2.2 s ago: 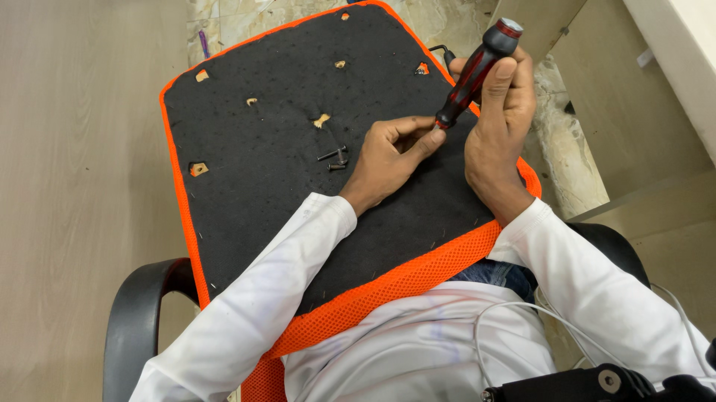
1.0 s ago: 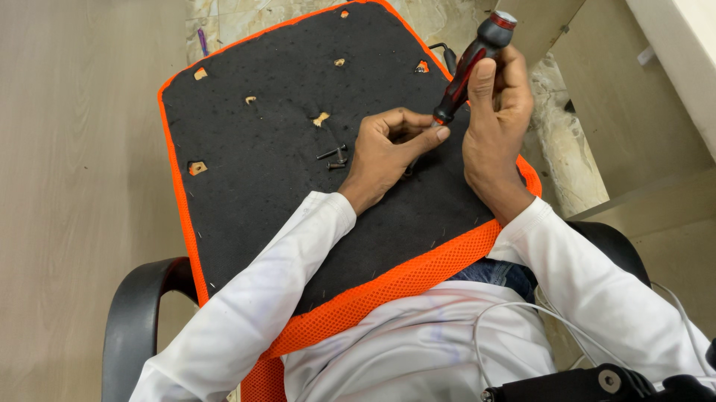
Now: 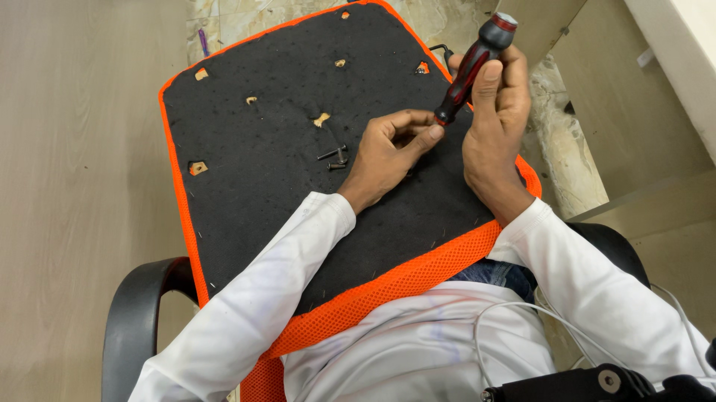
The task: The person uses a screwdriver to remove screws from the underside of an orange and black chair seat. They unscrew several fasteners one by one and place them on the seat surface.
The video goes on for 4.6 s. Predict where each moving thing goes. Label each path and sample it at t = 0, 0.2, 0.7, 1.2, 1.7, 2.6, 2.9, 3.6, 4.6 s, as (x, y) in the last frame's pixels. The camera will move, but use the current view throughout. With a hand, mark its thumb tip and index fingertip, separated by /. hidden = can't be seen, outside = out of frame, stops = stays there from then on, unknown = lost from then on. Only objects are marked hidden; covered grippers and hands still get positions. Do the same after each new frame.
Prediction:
right hand: (493, 73)/(477, 51) (494, 64)/(474, 41) (486, 65)/(476, 44) (476, 71)/(482, 39) (482, 68)/(475, 43) (473, 73)/(485, 44) (488, 65)/(472, 44) (481, 67)/(478, 42) (481, 70)/(462, 49)

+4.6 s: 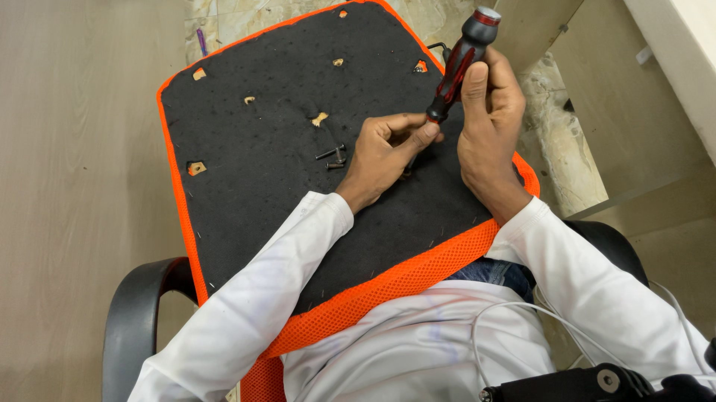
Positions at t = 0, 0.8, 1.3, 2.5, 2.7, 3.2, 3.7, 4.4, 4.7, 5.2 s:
red and black screwdriver: (454, 73) (466, 82) (462, 78) (461, 79) (464, 80) (462, 81) (464, 83) stops
right hand: (478, 70)/(460, 49) (477, 69)/(464, 43) (496, 68)/(469, 50) (486, 70)/(467, 52) (492, 70)/(469, 47) (476, 73)/(466, 53) (492, 70)/(466, 59) (510, 80)/(488, 63) (503, 66)/(478, 50) (504, 68)/(478, 47)

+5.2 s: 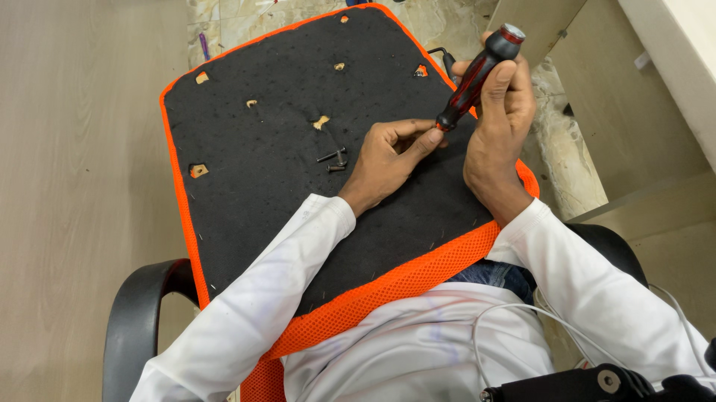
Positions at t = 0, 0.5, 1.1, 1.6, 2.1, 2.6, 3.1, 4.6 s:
right hand: (506, 71)/(480, 49) (501, 81)/(484, 66) (492, 70)/(480, 55) (518, 66)/(478, 54) (507, 74)/(474, 54) (512, 74)/(478, 58) (509, 65)/(484, 63) (519, 83)/(485, 56)

